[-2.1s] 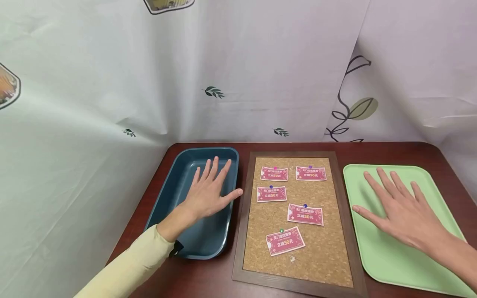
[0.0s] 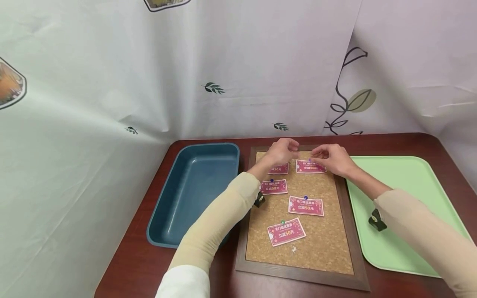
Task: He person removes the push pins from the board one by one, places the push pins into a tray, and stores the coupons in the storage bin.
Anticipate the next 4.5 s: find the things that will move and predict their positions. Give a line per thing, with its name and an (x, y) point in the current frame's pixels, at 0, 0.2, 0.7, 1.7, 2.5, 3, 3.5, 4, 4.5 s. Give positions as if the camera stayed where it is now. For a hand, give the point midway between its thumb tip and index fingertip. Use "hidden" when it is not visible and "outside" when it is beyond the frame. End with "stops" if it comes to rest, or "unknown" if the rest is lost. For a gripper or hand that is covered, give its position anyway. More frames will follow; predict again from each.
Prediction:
left hand: (298, 150) (299, 153) (300, 158) (300, 162) stops

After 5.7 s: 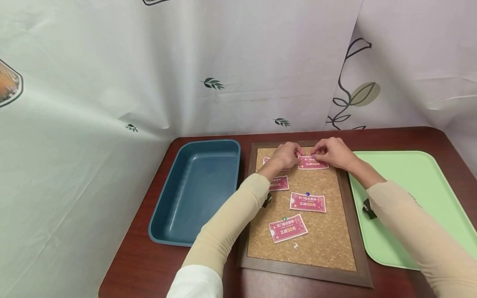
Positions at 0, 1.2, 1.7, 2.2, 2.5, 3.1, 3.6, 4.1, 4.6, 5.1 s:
pink coupon: (313, 162) (314, 164) (310, 157) (298, 155) (280, 156) (241, 163) (221, 166) (213, 167) (210, 166) (208, 168)
purple push pin: (312, 156) (313, 155) (312, 147) (319, 147) (329, 149) (351, 158) (362, 162) (367, 165) stops
left hand: (301, 159) (302, 155) (299, 147) (286, 145) (268, 146) (228, 155) (205, 160) (197, 160) (193, 161) (193, 161)
right hand: (312, 155) (313, 154) (314, 148) (320, 149) (330, 150) (354, 159) (363, 163) (369, 164) stops

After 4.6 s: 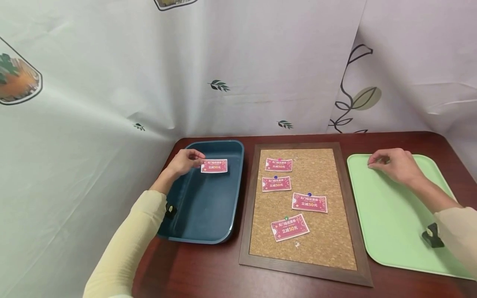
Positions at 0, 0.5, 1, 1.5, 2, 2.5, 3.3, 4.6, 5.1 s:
left hand: (198, 160) (198, 161) (198, 161) (201, 162) (200, 161) (198, 154) (201, 132) (247, 128) (259, 135)
right hand: (370, 166) (370, 165) (369, 164) (368, 163) (372, 160) (372, 154) (363, 140) (324, 142) (305, 148)

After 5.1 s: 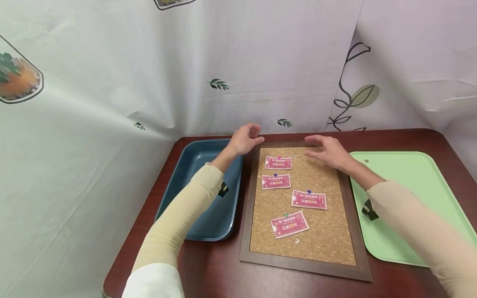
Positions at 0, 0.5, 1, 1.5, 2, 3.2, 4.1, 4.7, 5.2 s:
left hand: (259, 133) (265, 144) (267, 154) (268, 157) stops
right hand: (304, 146) (291, 152) (281, 155) (279, 155) stops

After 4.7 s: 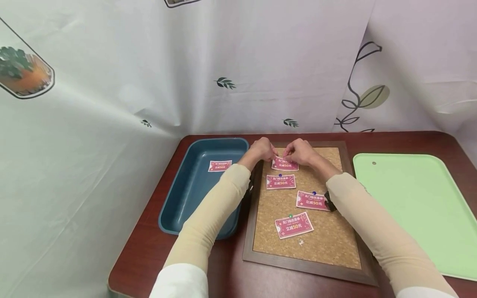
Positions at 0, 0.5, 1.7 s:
pink coupon: (285, 164) (285, 164) (279, 152)
pink push pin: (285, 158) (284, 157) (304, 148)
left hand: (273, 158) (273, 157) (266, 142)
right hand: (283, 158) (284, 159) (304, 148)

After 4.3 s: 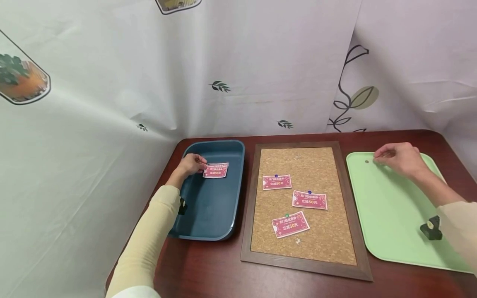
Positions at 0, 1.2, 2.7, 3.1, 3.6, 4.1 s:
left hand: (202, 166) (200, 156) (241, 143) (254, 147) (263, 155) (267, 159)
right hand: (377, 159) (373, 155) (316, 149) (299, 157) (285, 165) (276, 170)

